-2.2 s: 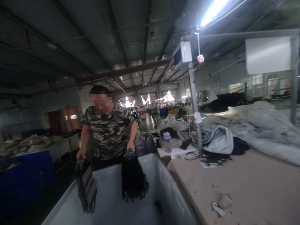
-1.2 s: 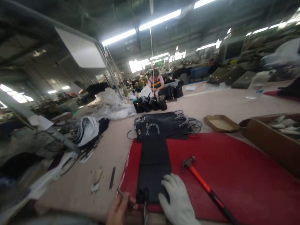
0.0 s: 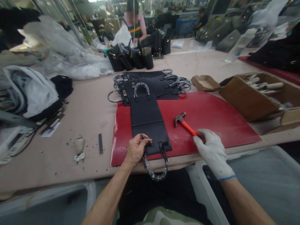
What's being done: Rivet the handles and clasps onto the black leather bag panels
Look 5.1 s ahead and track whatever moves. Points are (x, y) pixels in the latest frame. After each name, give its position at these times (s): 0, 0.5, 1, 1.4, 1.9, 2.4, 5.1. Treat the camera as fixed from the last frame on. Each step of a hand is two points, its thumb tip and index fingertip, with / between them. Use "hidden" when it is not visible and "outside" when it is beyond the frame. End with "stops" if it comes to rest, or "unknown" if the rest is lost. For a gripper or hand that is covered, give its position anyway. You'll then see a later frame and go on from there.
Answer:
claw hammer with orange and black handle: (197, 135) (196, 136) (193, 138) (194, 149) (193, 163) (198, 161) (200, 135)
thin metal punch: (145, 139) (147, 139) (147, 140) (148, 141) (147, 138) (151, 142) hidden
left hand: (148, 139)/(148, 138) (148, 139)/(150, 140) (150, 140)/(151, 141) (150, 142)/(152, 142) (150, 140)/(151, 141) (152, 144)/(155, 144) (146, 129)/(145, 130)
right hand: (196, 136)/(197, 132) (196, 137)/(196, 132) (190, 138)/(188, 133) (190, 143)/(184, 146) (187, 153)/(184, 156) (190, 147)/(189, 154) (161, 154)/(159, 138)

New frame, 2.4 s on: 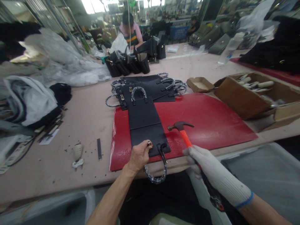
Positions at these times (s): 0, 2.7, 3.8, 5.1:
claw hammer with orange and black handle: (195, 160) (197, 135) stops
black leather bag panel with handles: (146, 126) (146, 126) (147, 127) outside
thin metal punch: (149, 144) hidden (105, 136) (105, 136)
left hand: (150, 146)/(153, 146) (143, 131)/(142, 132) (129, 156)/(131, 154) outside
right hand: (187, 147)/(187, 154) (160, 155)/(157, 139) (167, 161)/(167, 148) (8, 199)/(28, 168)

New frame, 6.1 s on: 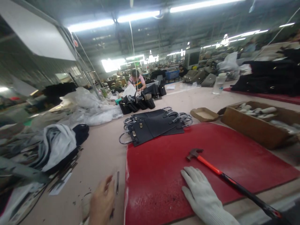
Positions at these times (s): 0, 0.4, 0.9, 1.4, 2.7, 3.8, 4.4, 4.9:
black leather bag panel with handles: (153, 126) (153, 125) (159, 143) (166, 158) (167, 161) stops
punch tool wrapped in white tape: (86, 206) (86, 206) (86, 206) (86, 206) (85, 207) (132, 201) (150, 198) (153, 199)
left hand: (110, 179)/(111, 175) (127, 146)/(130, 143) (140, 179)/(142, 177) outside/(190, 203) (89, 202)/(75, 209) (141, 202)/(137, 194) (160, 198)/(156, 191) (162, 198)/(157, 192)
right hand: (188, 184)/(183, 172) (189, 184)/(185, 171) (188, 184)/(183, 171) (185, 188)/(181, 172) (186, 198)/(176, 176) (186, 201)/(176, 177) stops

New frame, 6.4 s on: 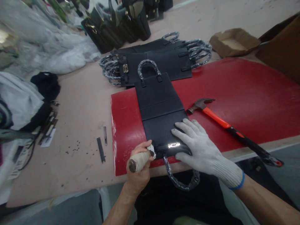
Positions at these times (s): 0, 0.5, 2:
punch tool wrapped in white tape: (142, 159) (142, 158) (147, 149)
left hand: (151, 155)/(148, 151) (151, 154)/(150, 150) (155, 151)/(154, 145)
right hand: (180, 151)/(172, 131) (179, 151)/(172, 131) (196, 145)/(190, 130)

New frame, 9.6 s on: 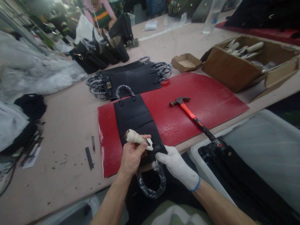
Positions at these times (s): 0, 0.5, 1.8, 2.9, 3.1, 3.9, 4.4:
black leather bag panel with handles: (138, 124) (136, 127) (133, 127) (131, 124) stops
punch tool wrapped in white tape: (138, 139) (137, 137) (139, 133) (147, 140) stops
left hand: (148, 141)/(148, 138) (146, 139)/(147, 138) (148, 138)/(149, 135) (152, 142)/(153, 138) (151, 143)/(153, 141) stops
right hand: (155, 154)/(153, 154) (155, 157)/(155, 159) (151, 151)/(154, 155) (195, 126)/(198, 118) (192, 127)/(192, 125) unknown

